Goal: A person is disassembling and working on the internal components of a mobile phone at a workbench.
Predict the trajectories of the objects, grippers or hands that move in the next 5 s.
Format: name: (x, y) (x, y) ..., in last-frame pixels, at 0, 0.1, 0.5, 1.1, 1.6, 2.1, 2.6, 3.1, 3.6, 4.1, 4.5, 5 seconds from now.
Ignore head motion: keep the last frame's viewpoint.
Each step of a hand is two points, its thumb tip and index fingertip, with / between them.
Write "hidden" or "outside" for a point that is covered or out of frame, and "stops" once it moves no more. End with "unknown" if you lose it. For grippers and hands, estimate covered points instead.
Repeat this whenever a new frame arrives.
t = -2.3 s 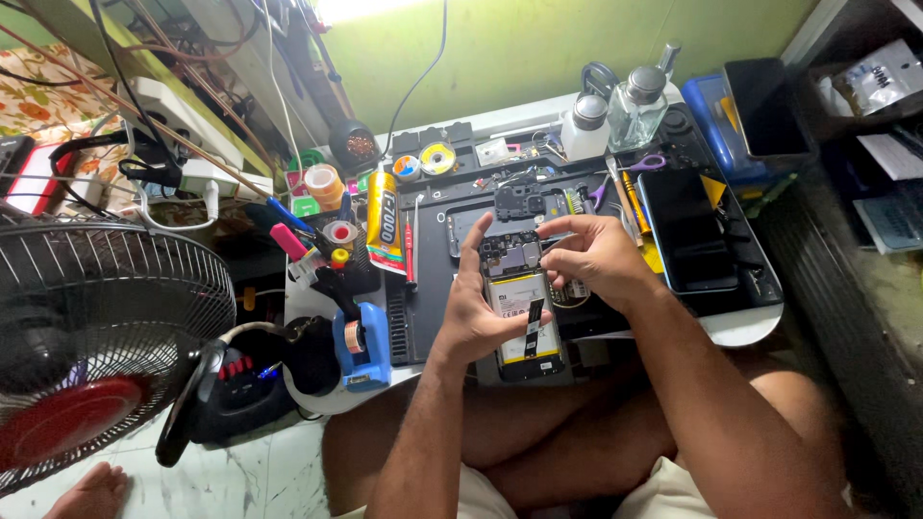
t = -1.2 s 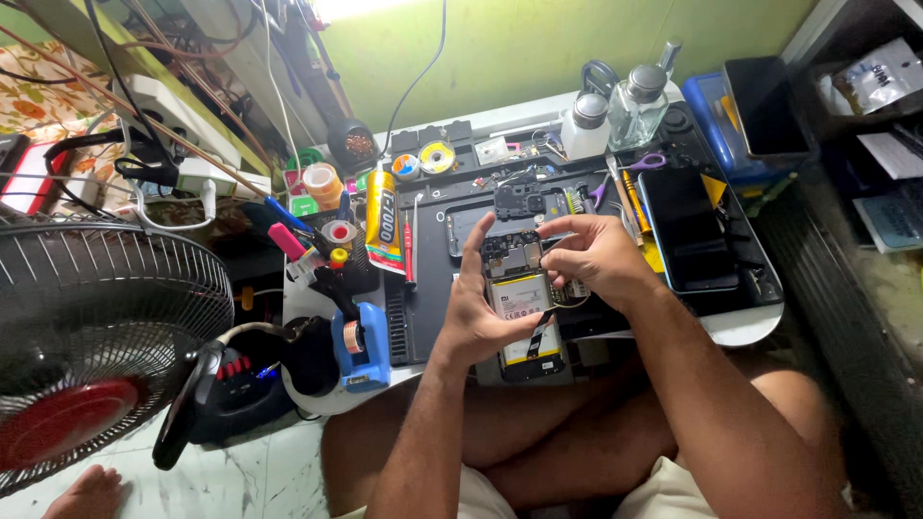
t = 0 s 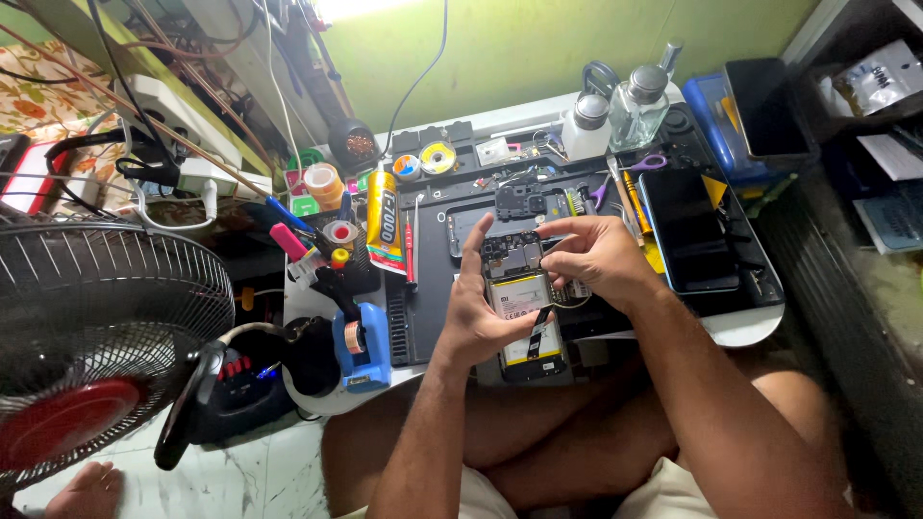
left hand: (547, 324)/(485, 214) (548, 323)/(486, 214) (546, 322)/(484, 212) (550, 321)/(484, 210) (542, 319)/(478, 210) (544, 320)/(480, 211) (546, 322)/(482, 211) (542, 318)/(484, 210) (549, 324)/(495, 213) (546, 302)/(485, 207) (539, 295)/(491, 211) (512, 278)/(495, 215)
right hand: (543, 266)/(536, 230) (543, 266)/(537, 232) (543, 267)/(535, 232) (542, 269)/(536, 232) (548, 271)/(537, 231) (546, 268)/(538, 231) (544, 267)/(536, 233) (542, 269)/(535, 234) (547, 271)/(537, 235) (547, 258)/(543, 228) (555, 246)/(552, 221) (546, 243)/(539, 226)

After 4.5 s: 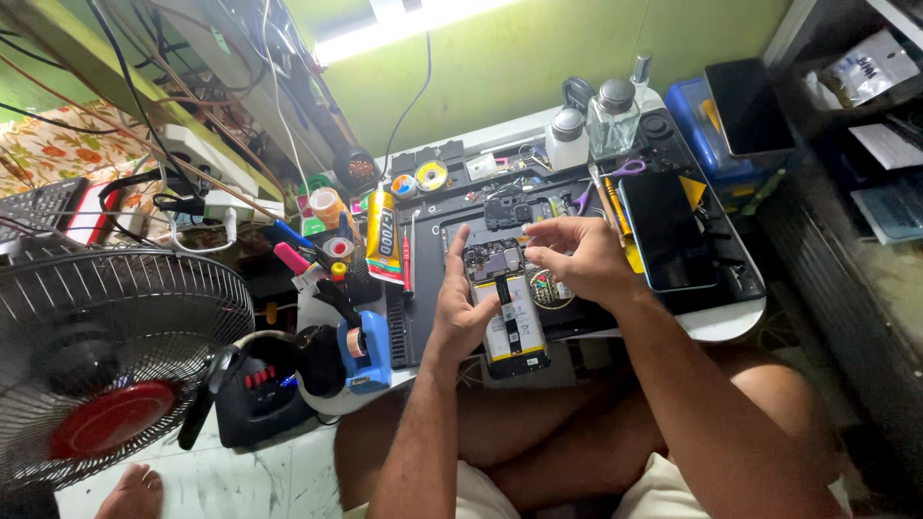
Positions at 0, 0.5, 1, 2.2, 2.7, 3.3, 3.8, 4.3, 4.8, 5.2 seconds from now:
left hand: (514, 297)/(469, 223) (491, 283)/(475, 226) (504, 293)/(470, 227) (499, 288)/(481, 233) (492, 284)/(479, 243) stops
right hand: (530, 252)/(528, 229) (520, 249)/(514, 234) (512, 264)/(517, 218) (507, 274)/(507, 229) (503, 278)/(502, 238) (503, 279)/(501, 241) (505, 281)/(498, 241) stops

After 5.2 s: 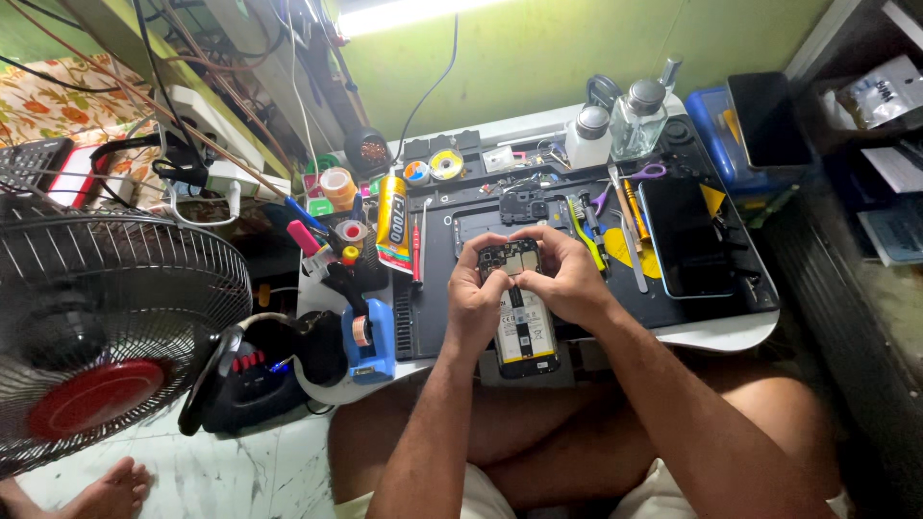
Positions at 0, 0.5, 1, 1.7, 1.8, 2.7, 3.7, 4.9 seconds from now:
yellow-green toothbrush: (586, 236) (586, 236) (586, 236) (586, 236) (583, 235) (561, 221) (551, 248) (542, 248)
left hand: (504, 281)/(504, 239) (504, 282)/(505, 238) (504, 283)/(503, 237) (504, 281)/(502, 237) (502, 284)/(497, 233) (511, 291)/(494, 224) (516, 280)/(497, 237) (513, 283)/(501, 243)
right hand: (518, 281)/(513, 238) (519, 280)/(512, 238) (519, 280)/(512, 237) (522, 273)/(518, 238) (557, 241)/(551, 219) (566, 240)/(555, 233) (525, 268)/(537, 248) (520, 278)/(537, 257)

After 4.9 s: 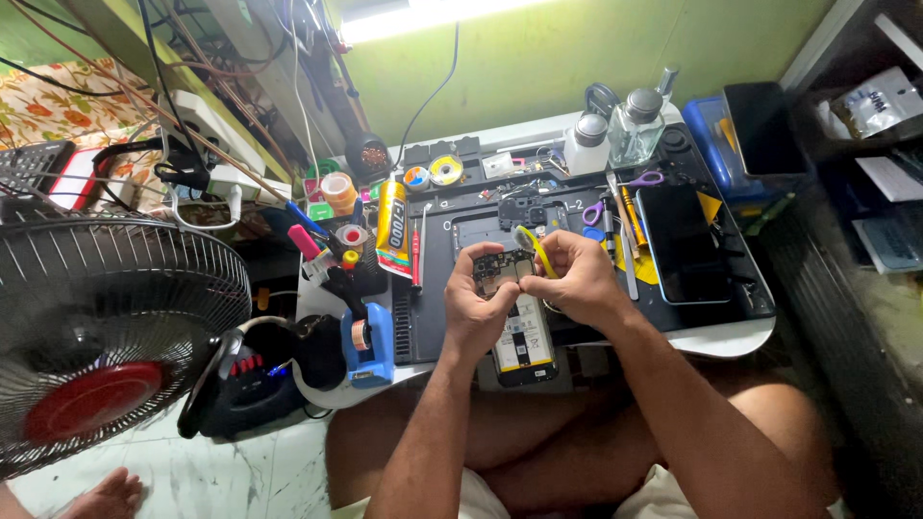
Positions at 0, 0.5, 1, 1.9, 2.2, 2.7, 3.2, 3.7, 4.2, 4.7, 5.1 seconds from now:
yellow-green toothbrush: (541, 252) (545, 252) (544, 252) (548, 252) (547, 250) (548, 248) (545, 250) (556, 257) (537, 271) (542, 257) (548, 253)
left hand: (512, 287)/(500, 247) (505, 293)/(500, 250) (513, 288)/(501, 246) (517, 290)/(502, 246) (520, 288)/(501, 244) (522, 290)/(502, 244) (514, 287)/(501, 250) (514, 289)/(495, 235) (528, 297)/(494, 233) (523, 296)/(490, 237) (519, 293)/(494, 238)
right hand: (519, 282)/(536, 262) (525, 281)/(538, 260) (525, 282)/(540, 260) (529, 281)/(538, 260) (528, 281)/(537, 260) (526, 278)/(538, 260) (519, 281)/(537, 261) (546, 248)/(535, 241) (523, 273)/(522, 265) (531, 255)/(530, 252) (535, 249)/(537, 246)

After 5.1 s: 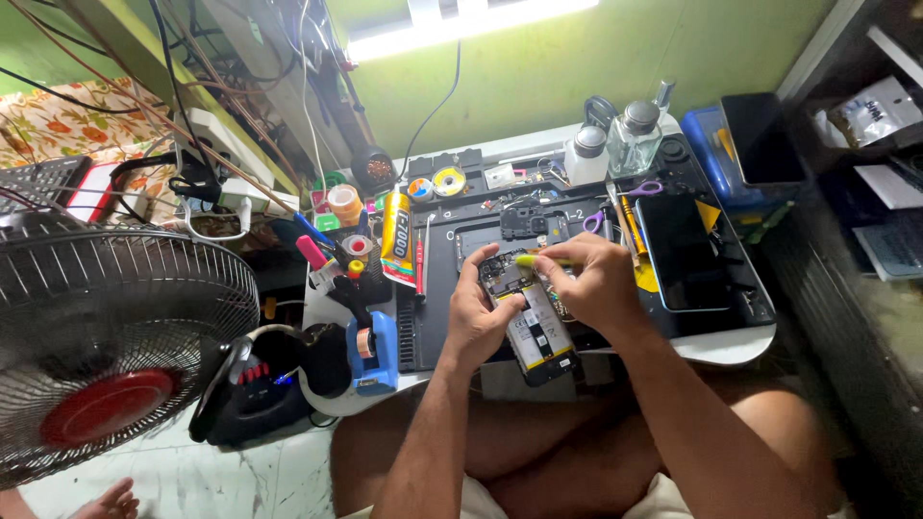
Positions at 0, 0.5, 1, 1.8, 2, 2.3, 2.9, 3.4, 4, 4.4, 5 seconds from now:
left hand: (521, 302)/(496, 248) (509, 289)/(497, 247) (509, 290)/(498, 249) (506, 290)/(496, 249) (507, 292)/(496, 250) (510, 292)/(500, 251) (510, 297)/(498, 250) stops
right hand: (536, 260)/(538, 256) (531, 278)/(532, 270) (537, 263)/(538, 260) stops

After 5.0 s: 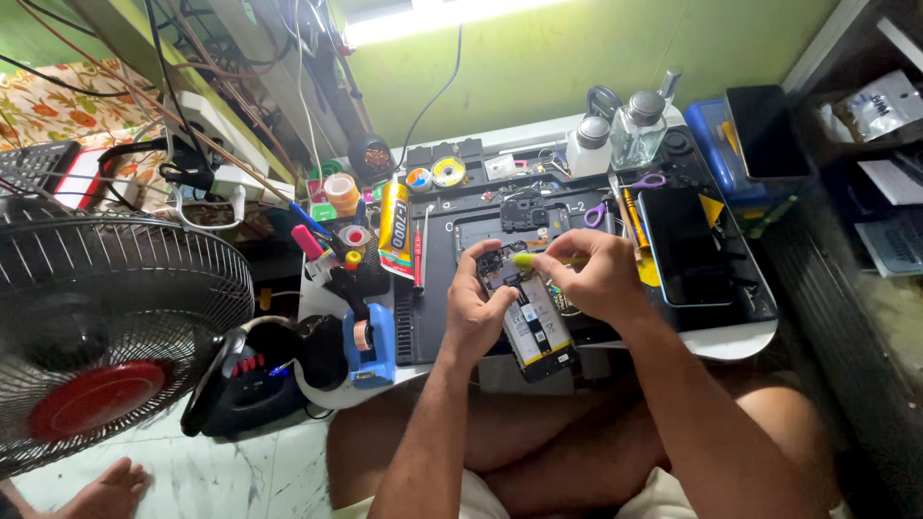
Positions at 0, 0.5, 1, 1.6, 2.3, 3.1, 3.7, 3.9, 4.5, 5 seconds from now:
yellow-green toothbrush: (547, 261) (540, 272) (550, 256) (543, 259) (547, 253) (546, 238) (547, 238) (554, 232) (547, 245) (551, 240)
left hand: (511, 293)/(498, 244) (510, 295)/(497, 244) (514, 294)/(500, 244) (509, 298)/(497, 247) (512, 299)/(495, 244) (523, 308)/(506, 243) (526, 311)/(513, 248) (525, 307)/(509, 241) (523, 311)/(511, 248) (513, 288)/(509, 244)
right hand: (540, 259)/(543, 257) (532, 272)/(537, 265) (538, 254)/(546, 254) (533, 257)/(541, 257) (532, 249)/(543, 252) (521, 251)/(522, 258) (525, 256)/(524, 263) (529, 252)/(524, 250) (527, 266)/(525, 261) (533, 242)/(527, 223)

